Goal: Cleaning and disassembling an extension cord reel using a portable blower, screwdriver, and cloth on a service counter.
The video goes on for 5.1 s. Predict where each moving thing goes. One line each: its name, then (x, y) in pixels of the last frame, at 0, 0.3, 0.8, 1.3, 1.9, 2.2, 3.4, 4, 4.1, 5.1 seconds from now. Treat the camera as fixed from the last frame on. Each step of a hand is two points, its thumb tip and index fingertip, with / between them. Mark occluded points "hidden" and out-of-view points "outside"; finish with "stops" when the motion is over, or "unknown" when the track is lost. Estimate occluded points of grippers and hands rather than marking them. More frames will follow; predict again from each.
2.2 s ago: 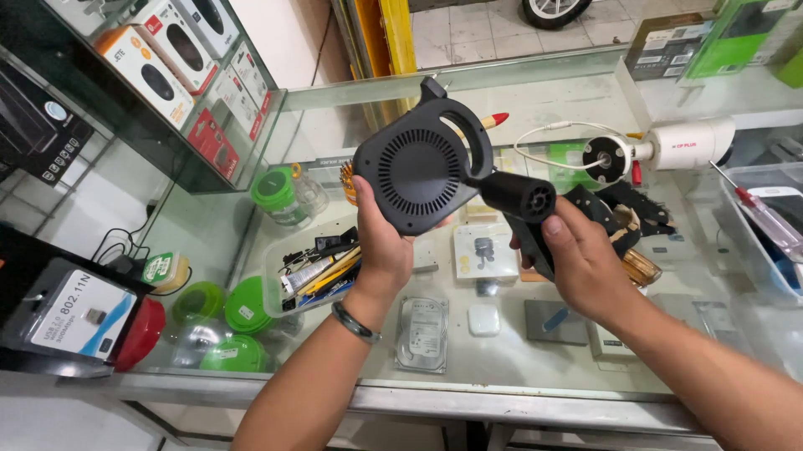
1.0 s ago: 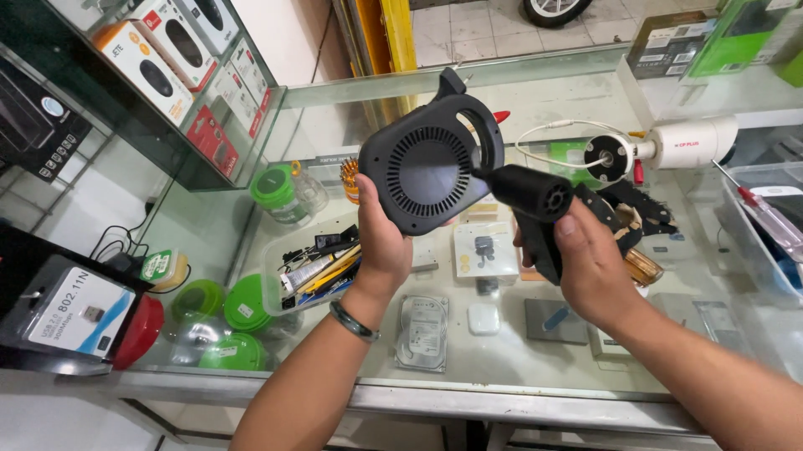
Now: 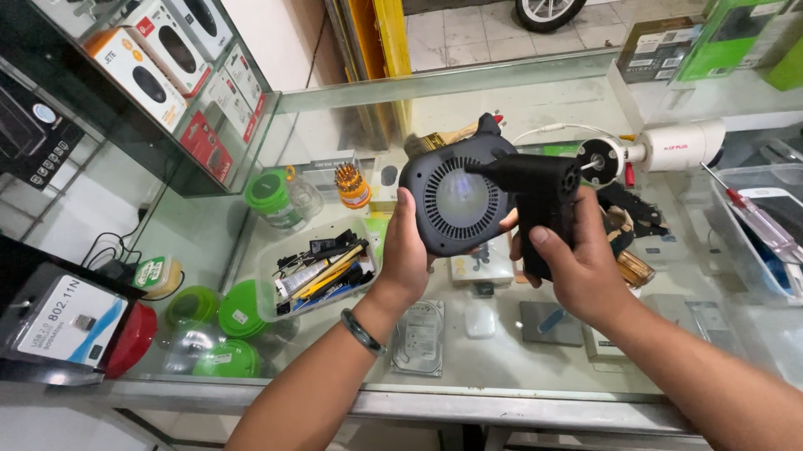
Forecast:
black extension cord reel: (459, 195) (453, 191) (463, 167) (462, 172) (469, 188) (455, 171) (448, 167) (471, 178) (475, 180) (451, 167)
black portable blower: (543, 198) (534, 199) (527, 146) (518, 212) (540, 182) (526, 227) (552, 173) (521, 211) (530, 202) (558, 162)
black cone blower nozzle: (484, 170) (473, 173) (468, 134) (454, 212) (477, 164) (467, 216) (494, 152) (459, 189) (466, 179) (494, 143)
left hand: (404, 188)/(433, 171) (393, 179)/(428, 167) (404, 153)/(452, 156) (398, 155)/(440, 160) (405, 169)/(455, 168) (386, 165)/(424, 143) (379, 163)/(428, 139) (405, 170)/(443, 155) (410, 174)/(446, 158) (379, 169)/(422, 141)
right hand: (536, 229)/(537, 195) (533, 231)/(528, 198) (529, 181)/(517, 157) (529, 243)/(518, 224) (544, 217)/(540, 190) (548, 255)/(525, 223) (554, 204)/(551, 166) (526, 235)/(517, 203) (529, 230)/(524, 196) (554, 200)/(561, 161)

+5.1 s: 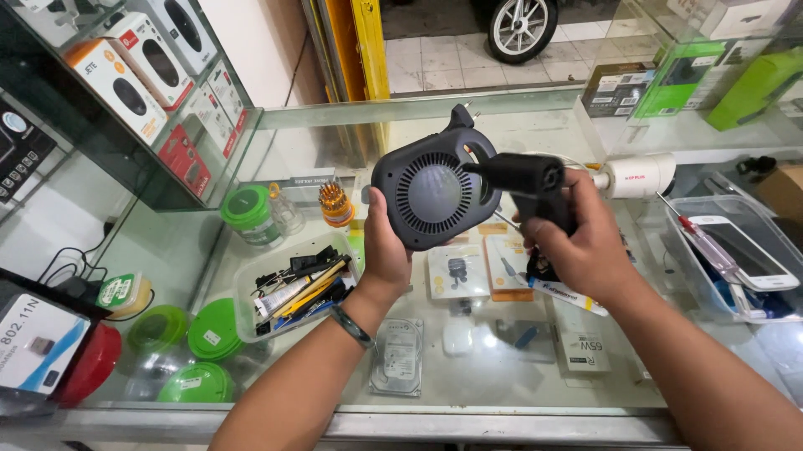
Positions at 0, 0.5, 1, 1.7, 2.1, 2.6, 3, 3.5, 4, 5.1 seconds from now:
black extension cord reel: (437, 189) (437, 189) (441, 191) (454, 201) (450, 198) (432, 185) (416, 178) (415, 178) (435, 189) (450, 193)
black portable blower: (536, 188) (547, 177) (530, 193) (521, 209) (515, 215) (502, 226) (503, 225) (508, 217) (519, 207) (502, 229)
black cone blower nozzle: (477, 168) (482, 172) (475, 173) (463, 186) (449, 207) (448, 206) (446, 219) (444, 217) (457, 195) (435, 216)
left hand: (369, 189)/(409, 164) (372, 189)/(407, 164) (376, 192)/(412, 166) (401, 200)/(433, 192) (395, 191)/(420, 172) (367, 186)/(400, 162) (346, 184)/(394, 164) (347, 188)/(379, 162) (372, 192)/(405, 167) (388, 191)/(422, 178)
right hand: (532, 223)/(538, 188) (548, 204)/(537, 207) (530, 219)/(532, 223) (510, 237)/(517, 242) (511, 233)/(509, 255) (493, 249)/(508, 230) (501, 254)/(508, 236) (501, 238)/(506, 257) (507, 222)/(505, 248) (493, 251)/(498, 254)

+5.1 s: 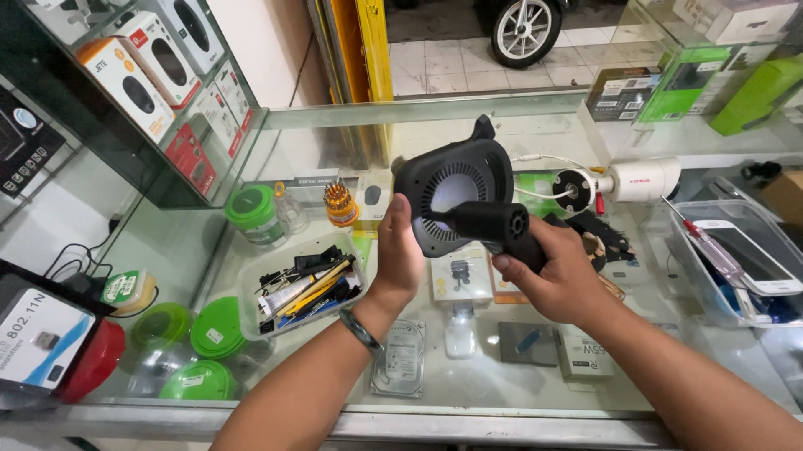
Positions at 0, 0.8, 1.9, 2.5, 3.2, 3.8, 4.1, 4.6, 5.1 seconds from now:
black extension cord reel: (454, 194) (423, 178) (440, 190) (421, 178) (423, 179) (419, 178) (434, 186) (427, 182) (426, 181)
black portable blower: (506, 231) (500, 228) (541, 194) (493, 235) (493, 239) (492, 237) (493, 235) (501, 231) (524, 205)
black cone blower nozzle: (439, 217) (441, 223) (483, 173) (437, 219) (434, 223) (439, 215) (432, 227) (438, 219) (472, 193)
left hand: (392, 192)/(426, 179) (358, 184)/(391, 160) (377, 195)/(407, 169) (351, 188)/(384, 160) (356, 187)/(387, 163) (348, 193)/(389, 167) (366, 188)/(400, 165) (357, 192)/(391, 162) (356, 189)/(400, 160)
right hand: (496, 252)/(501, 255) (498, 249)/(502, 250) (528, 215)/(530, 221) (491, 258)/(495, 250) (487, 267)/(498, 255) (486, 259)/(494, 241) (494, 258)/(494, 251) (495, 253)/(501, 252) (521, 226)/(525, 224)

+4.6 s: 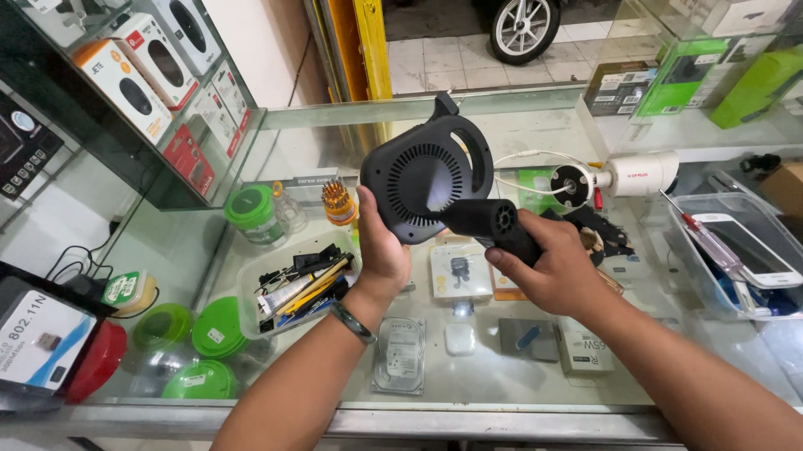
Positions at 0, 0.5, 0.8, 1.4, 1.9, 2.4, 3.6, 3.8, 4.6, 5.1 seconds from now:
black extension cord reel: (425, 179) (424, 178) (442, 190) (454, 195) (451, 198) (461, 209) stops
black portable blower: (499, 227) (522, 201) (530, 186) (454, 275) (499, 230) (508, 210) (508, 210) (507, 212) (503, 214) (528, 192)
black cone blower nozzle: (437, 215) (471, 189) (501, 348) hidden hidden hidden hidden hidden hidden hidden
left hand: (355, 190)/(389, 159) (354, 186)/(398, 157) (380, 192)/(414, 179) (404, 189)/(415, 189) (397, 188)/(416, 184) (417, 207)/(436, 202) (418, 197)/(448, 194) (418, 197)/(448, 195) (416, 210)/(442, 210) (419, 196)/(449, 194)
right hand: (494, 248)/(500, 248) (519, 222)/(523, 220) (513, 204)/(523, 208) (449, 290)/(449, 252) (487, 250)/(496, 235) (533, 212)/(497, 209) (527, 217)/(493, 211) (526, 215)/(494, 215) (522, 221)/(492, 220) (518, 230)/(541, 189)

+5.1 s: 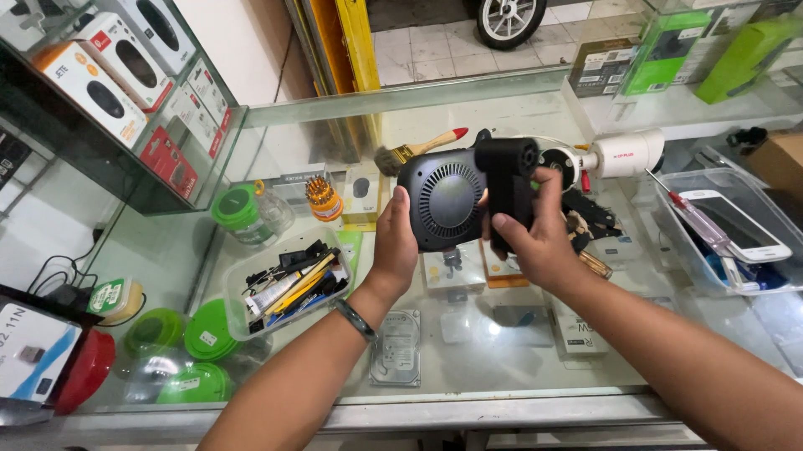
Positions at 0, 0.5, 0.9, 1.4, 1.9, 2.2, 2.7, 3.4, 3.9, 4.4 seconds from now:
black portable blower: (507, 179) (523, 189) (471, 235) (482, 222) (472, 229) (472, 222) (472, 225) (480, 215) (478, 217) (525, 188)
left hand: (399, 189)/(431, 185) (415, 205)/(429, 188) (410, 205)/(424, 191) (410, 207)/(425, 190) (407, 211)/(421, 196) (407, 208)/(420, 194) (407, 215)/(418, 204) (411, 208)/(424, 195) (412, 207)/(425, 195) (404, 198)/(419, 183)
right hand: (498, 218)/(520, 176) (515, 220)/(549, 174) (499, 246)/(509, 225) (492, 229)/(510, 203) (484, 241)/(513, 224) (489, 241)/(509, 240) (490, 235)/(496, 225) (495, 240)/(510, 234) (496, 243)/(506, 236) (521, 228)/(588, 186)

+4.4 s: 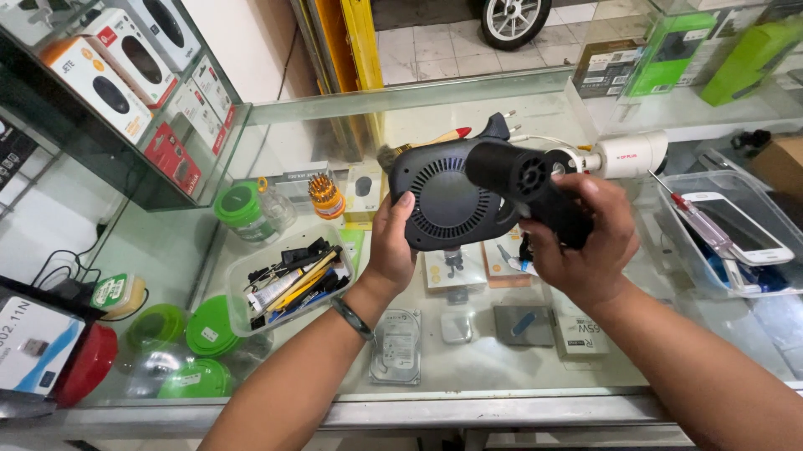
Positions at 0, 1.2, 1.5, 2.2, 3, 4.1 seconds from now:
black extension cord reel: (452, 194) (452, 194) (452, 193) (452, 194) (455, 194) (428, 190)
black portable blower: (529, 184) (510, 180) (503, 179) (501, 179) (531, 154) hidden
left hand: (408, 194)/(423, 179) (412, 197)/(424, 173) (411, 194)/(425, 172) (412, 193)/(428, 173) (416, 194)/(430, 174) (450, 229)/(450, 187)
right hand: (525, 225)/(593, 183) (519, 213)/(538, 189) (516, 214)/(533, 189) (515, 211)/(527, 186) (548, 190)/(587, 149) unknown

